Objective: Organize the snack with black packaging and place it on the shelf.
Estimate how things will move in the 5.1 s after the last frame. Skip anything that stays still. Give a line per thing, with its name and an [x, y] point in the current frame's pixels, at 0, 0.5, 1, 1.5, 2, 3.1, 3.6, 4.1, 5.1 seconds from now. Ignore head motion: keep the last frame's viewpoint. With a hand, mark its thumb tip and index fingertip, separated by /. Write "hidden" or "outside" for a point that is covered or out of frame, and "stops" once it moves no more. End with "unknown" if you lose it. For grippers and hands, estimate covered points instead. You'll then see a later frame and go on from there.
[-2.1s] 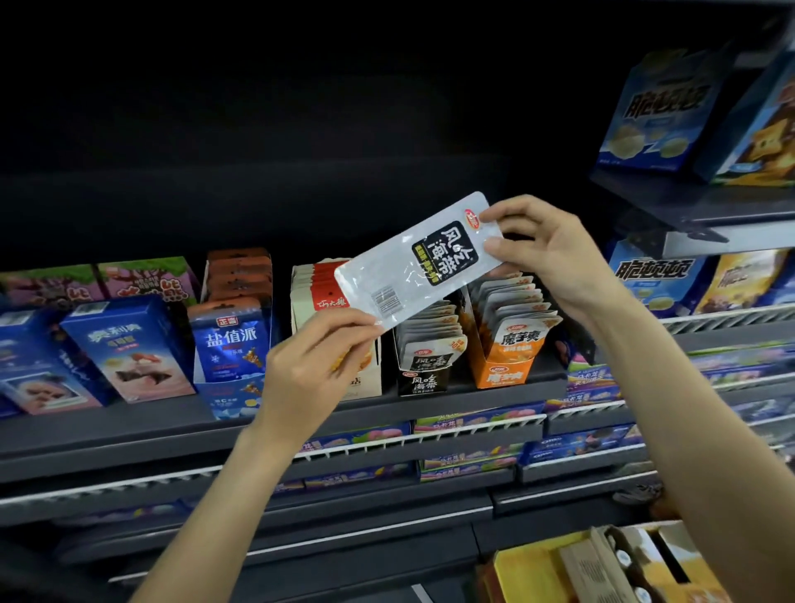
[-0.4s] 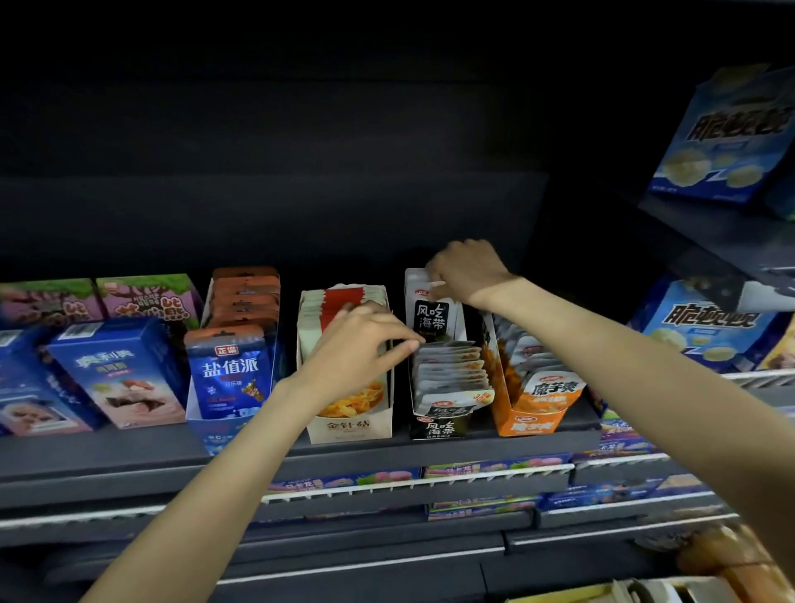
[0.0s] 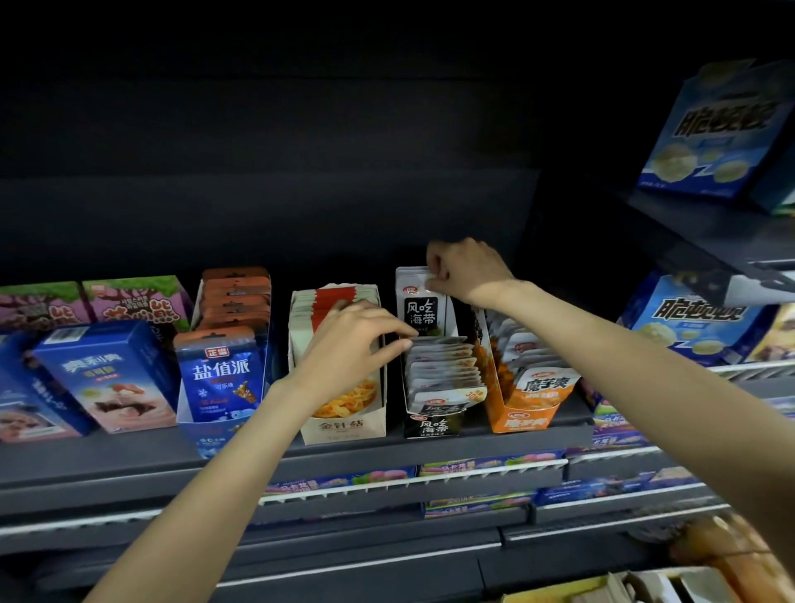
white and black kelp snack packet: hidden hidden [437, 334] [465, 282] [471, 338] [469, 306] [434, 306] [416, 323] [415, 309]
left hand: [412, 339]/[415, 331] [414, 333]/[416, 329] [406, 349]/[417, 336] [399, 323]/[405, 315] [373, 316]/[390, 311] [362, 307]/[383, 299] [438, 374]/[431, 332] [434, 378]/[429, 337] [444, 395]/[430, 342]
right hand: [424, 280]/[434, 269] [433, 326]/[429, 323] [433, 319]/[411, 306] [483, 252]/[479, 231] [520, 275]/[513, 262] [536, 245]/[534, 237] [466, 242]/[464, 232] [418, 288]/[430, 268] [427, 319]/[420, 311]

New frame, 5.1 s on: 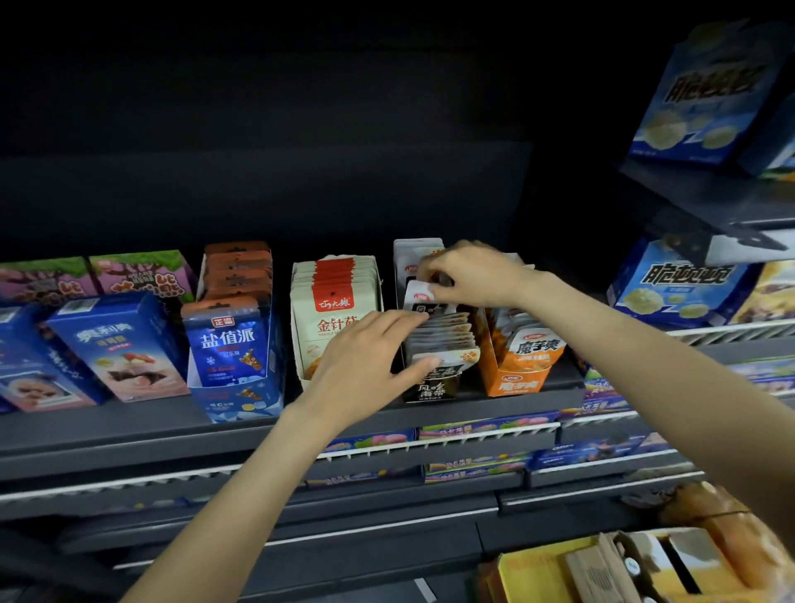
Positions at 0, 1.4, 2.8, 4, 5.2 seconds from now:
white and black kelp snack packet: [429, 298] [431, 273] [385, 289] [273, 518] outside
left hand: [439, 354]/[426, 308] [419, 320]/[415, 289] [252, 237]/[312, 234] [109, 564]/[132, 537] outside
right hand: [423, 288]/[417, 281] [441, 226]/[439, 225] [473, 294]/[458, 290] [353, 457]/[358, 461] outside

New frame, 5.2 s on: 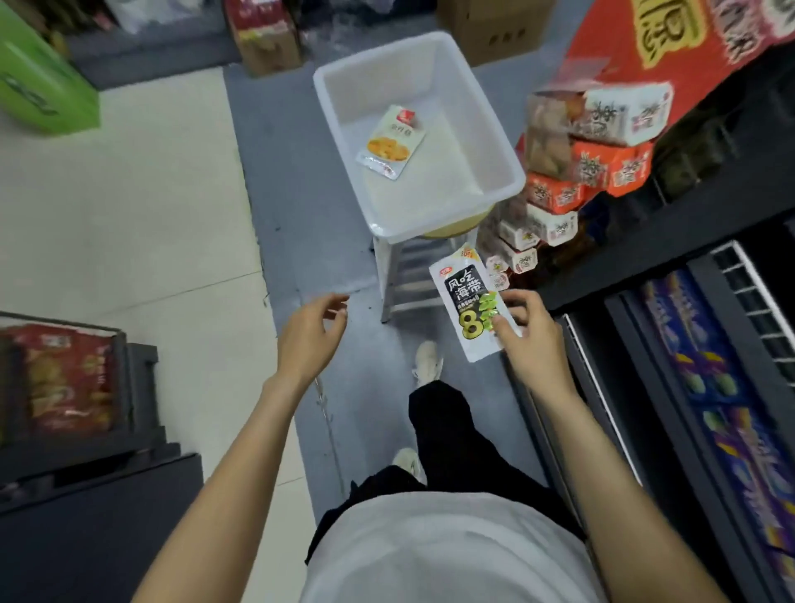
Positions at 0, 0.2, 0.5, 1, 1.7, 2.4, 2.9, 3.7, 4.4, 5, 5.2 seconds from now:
white and black kelp snack packet: [473, 302] [462, 198] [431, 115] [383, 113] [383, 82] hidden hidden hidden hidden hidden hidden
left hand: [341, 313]/[345, 302] [345, 240]/[344, 228] [338, 161]/[317, 139] [332, 116]/[318, 85] [417, 176]/[431, 183] [475, 547]/[499, 551] outside unknown
right hand: [496, 323]/[498, 302] [476, 235]/[484, 202] [441, 156]/[452, 125] [396, 149]/[414, 139] [435, 235]/[441, 242] outside outside unknown

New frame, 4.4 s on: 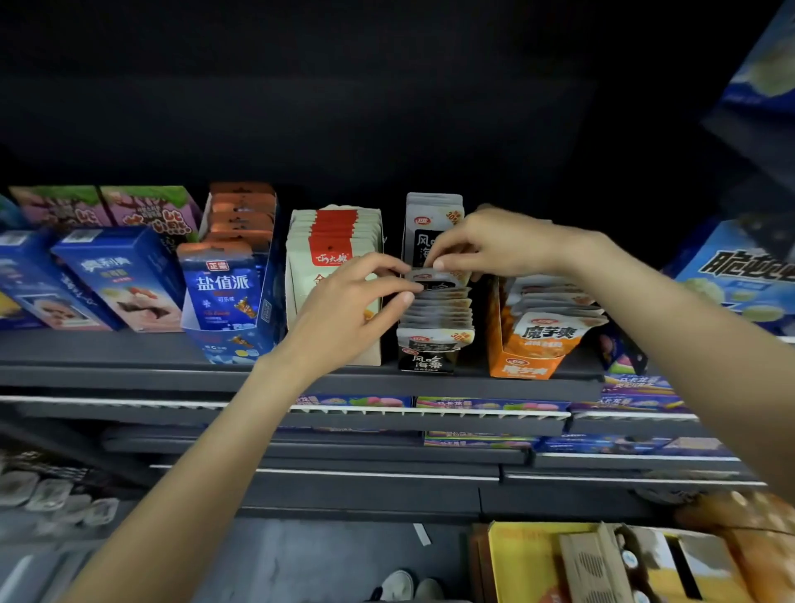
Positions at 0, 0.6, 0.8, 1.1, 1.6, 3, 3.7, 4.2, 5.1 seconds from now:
white and black kelp snack packet: [436, 279] [414, 278] [414, 260] [447, 185] hidden [447, 197] [406, 239] [416, 271] [416, 271]
left hand: [408, 292]/[419, 286] [407, 294]/[420, 284] [402, 284]/[416, 278] [393, 266]/[408, 251] [401, 231]/[398, 213] [404, 270]/[409, 247] [410, 271]/[420, 269] [416, 281]/[424, 274] [401, 241]/[403, 233]
right hand: [431, 264]/[423, 266] [434, 271]/[418, 256] [444, 225]/[427, 213] [506, 165]/[492, 141] [549, 168]/[531, 165] [517, 150]/[519, 145] [430, 213]/[449, 191] [452, 279]/[439, 276] [535, 143]/[534, 143]

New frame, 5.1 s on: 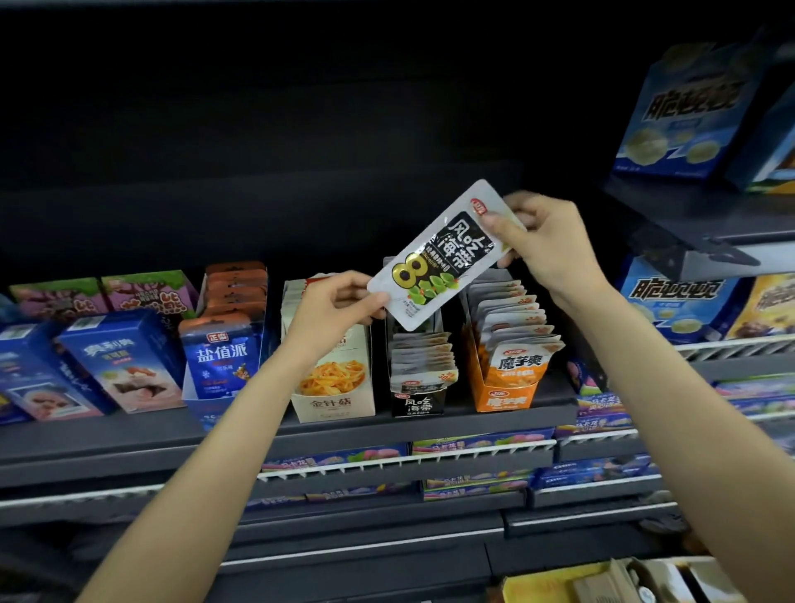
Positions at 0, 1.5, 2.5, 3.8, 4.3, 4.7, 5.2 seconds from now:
white and black kelp snack packet: [446, 255] [449, 252] [405, 309] [416, 320] stops
white and black kelp snack packet: hidden hidden hidden [451, 250] [449, 264] [450, 273] [462, 273]
left hand: [385, 297]/[387, 290] [371, 270]/[374, 266] [392, 334]/[403, 329] [398, 295]/[403, 291] [387, 286]/[391, 273] [376, 297]/[390, 290] [391, 306]/[398, 303]
right hand: [481, 212]/[480, 212] [518, 236]/[491, 231] [411, 280]/[418, 287] [499, 231]/[495, 232] [512, 244]/[504, 248] [539, 246]/[506, 237] [531, 248]/[518, 234]

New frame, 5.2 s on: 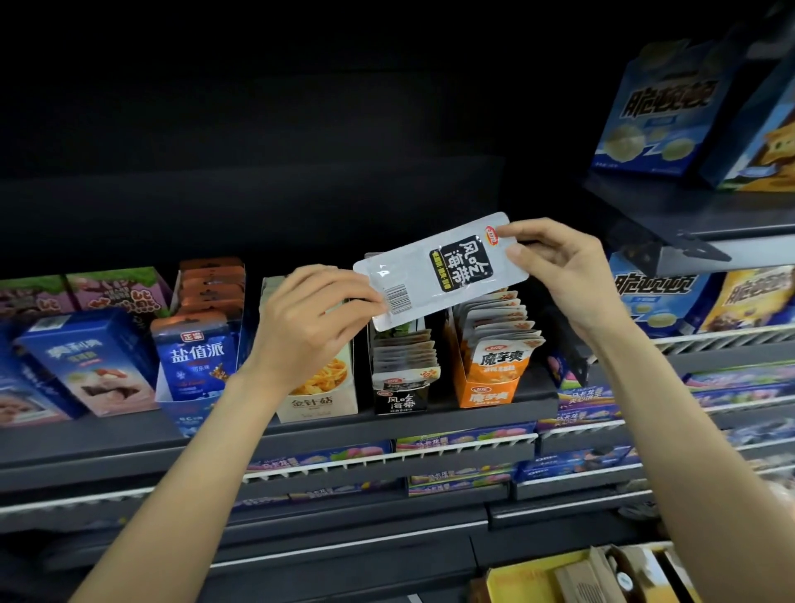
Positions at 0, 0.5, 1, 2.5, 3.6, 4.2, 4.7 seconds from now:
white and black kelp snack packet: [441, 270] [442, 239] [394, 298] [385, 313] stops
white and black kelp snack packet: hidden hidden hidden [418, 255] [393, 263] [413, 254] [410, 282]
left hand: [372, 303]/[379, 300] [381, 278]/[377, 270] [378, 337]/[387, 334] [376, 283]/[381, 270] [343, 297]/[341, 293] [351, 272]/[348, 268] [376, 340]/[386, 334]
right hand: [512, 244]/[498, 230] [496, 217]/[499, 211] [398, 262]/[396, 262] [457, 221]/[454, 213] [459, 253]/[463, 227] [465, 232]/[461, 228] [433, 241]/[427, 239]

